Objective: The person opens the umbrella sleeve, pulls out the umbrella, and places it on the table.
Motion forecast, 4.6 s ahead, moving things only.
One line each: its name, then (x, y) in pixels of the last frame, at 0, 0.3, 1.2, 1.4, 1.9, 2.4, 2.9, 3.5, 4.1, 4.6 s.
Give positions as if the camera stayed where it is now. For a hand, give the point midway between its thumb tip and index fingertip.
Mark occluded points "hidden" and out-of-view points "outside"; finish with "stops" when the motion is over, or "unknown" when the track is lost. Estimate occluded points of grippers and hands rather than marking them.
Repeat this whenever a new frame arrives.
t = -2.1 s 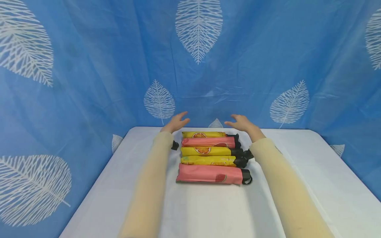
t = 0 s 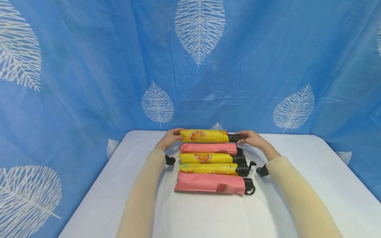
yellow orange-print umbrella sleeve: (204, 136) (204, 129) (207, 124) (208, 123) (207, 124) (206, 126) (203, 126) (197, 128) (189, 130) (181, 135)
black and yellow folded umbrella: (234, 138) (235, 131) (240, 125) (241, 124) (240, 125) (240, 126) (239, 127) (238, 128) (237, 130) (243, 136)
left hand: (186, 133) (185, 128) (186, 120) (186, 120) (185, 121) (186, 120) (183, 121) (176, 124) (168, 126) (161, 131)
right hand: (238, 138) (239, 131) (242, 124) (243, 122) (246, 123) (245, 123) (249, 124) (256, 126) (264, 128) (272, 131)

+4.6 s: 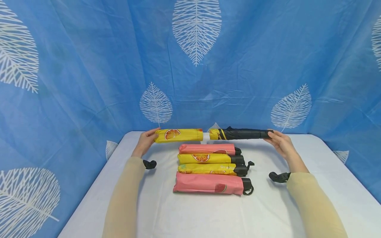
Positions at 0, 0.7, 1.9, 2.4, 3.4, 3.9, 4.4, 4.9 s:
yellow orange-print umbrella sleeve: (179, 135) (176, 140) (176, 143) stops
black and yellow folded umbrella: (239, 134) (245, 137) (241, 133) (244, 142) stops
pink watermelon-print umbrella sleeve: (207, 149) (207, 149) (207, 149) (207, 149) (205, 147) (199, 139) (199, 132) (202, 132)
black and yellow folded umbrella: (238, 151) (238, 151) (238, 151) (237, 151) (236, 150) (233, 141) (232, 134) (236, 133)
left hand: (159, 131) (157, 135) (189, 146) (191, 148) (188, 145) (182, 136) (181, 131) (183, 130)
right hand: (269, 130) (279, 136) (274, 143) (276, 142) (246, 140) (241, 135) (237, 133) (236, 132)

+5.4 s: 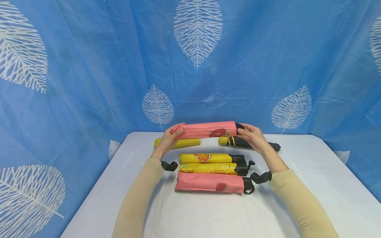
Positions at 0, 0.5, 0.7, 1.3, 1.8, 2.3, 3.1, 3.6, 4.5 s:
pink watermelon-print umbrella sleeve: (206, 130) (202, 130) (199, 130) (191, 135) (184, 137) (180, 142) (175, 149) (175, 149) (173, 146)
black and yellow folded umbrella: (239, 128) (238, 127) (237, 127) (237, 131) (238, 133) (241, 140) (250, 147) (250, 150) (248, 150)
left hand: (185, 126) (180, 125) (178, 126) (171, 129) (165, 131) (160, 135) (155, 146) (155, 144) (185, 150)
right hand: (239, 127) (243, 125) (245, 125) (254, 127) (264, 130) (271, 135) (280, 144) (278, 151) (277, 152)

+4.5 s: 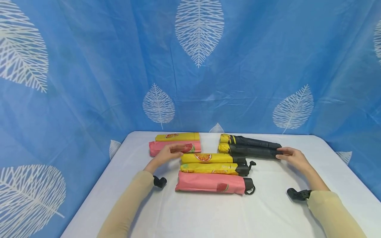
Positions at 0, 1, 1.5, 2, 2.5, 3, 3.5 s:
yellow orange-print umbrella sleeve: (207, 158) (206, 158) (207, 157) (207, 155) (202, 143) (203, 143) (200, 139)
black and yellow folded umbrella: (239, 160) (239, 160) (240, 160) (239, 158) (239, 145) (240, 142) (240, 140)
left hand: (186, 150) (193, 157) (194, 157) (192, 155) (185, 144) (186, 141) (183, 135)
right hand: (279, 152) (285, 148) (273, 148) (264, 150) (248, 141) (240, 141) (247, 137)

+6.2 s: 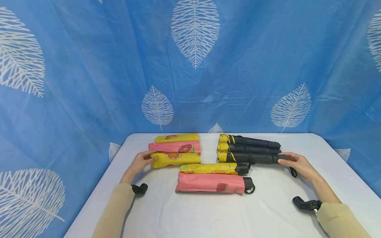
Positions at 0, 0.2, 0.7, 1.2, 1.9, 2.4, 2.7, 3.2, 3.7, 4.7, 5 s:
yellow patterned umbrella sleeve: (208, 169) (208, 169) (208, 169) (208, 169) (209, 170) (209, 170) (209, 169) (205, 161) (203, 155) (200, 151) (200, 152)
black and yellow folded umbrella: (242, 169) (242, 169) (242, 169) (242, 169) (243, 169) (243, 170) (243, 170) (240, 161) (243, 153) stops
left hand: (158, 155) (155, 151) (181, 158) (190, 167) (196, 170) (197, 170) (196, 169) (190, 159) (188, 152) (183, 148) (179, 147)
right hand: (281, 157) (281, 158) (280, 158) (280, 159) (281, 159) (280, 159) (281, 160) (283, 152) (254, 150) stops

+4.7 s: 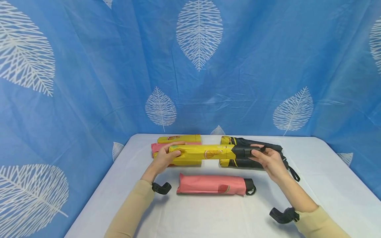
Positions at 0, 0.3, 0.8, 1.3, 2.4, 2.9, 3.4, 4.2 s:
yellow patterned umbrella sleeve: (202, 152) (201, 152) (197, 153) (198, 154) (189, 156) (179, 161) (177, 167) (175, 170)
black and yellow folded umbrella: (244, 152) (245, 153) (246, 153) (248, 154) (250, 157) (255, 161) (259, 168) (257, 170)
left hand: (185, 148) (181, 147) (177, 148) (176, 149) (165, 151) (157, 155) (155, 162) (157, 158)
right hand: (254, 149) (257, 149) (261, 150) (265, 151) (278, 155) (291, 161) (296, 165) (288, 168)

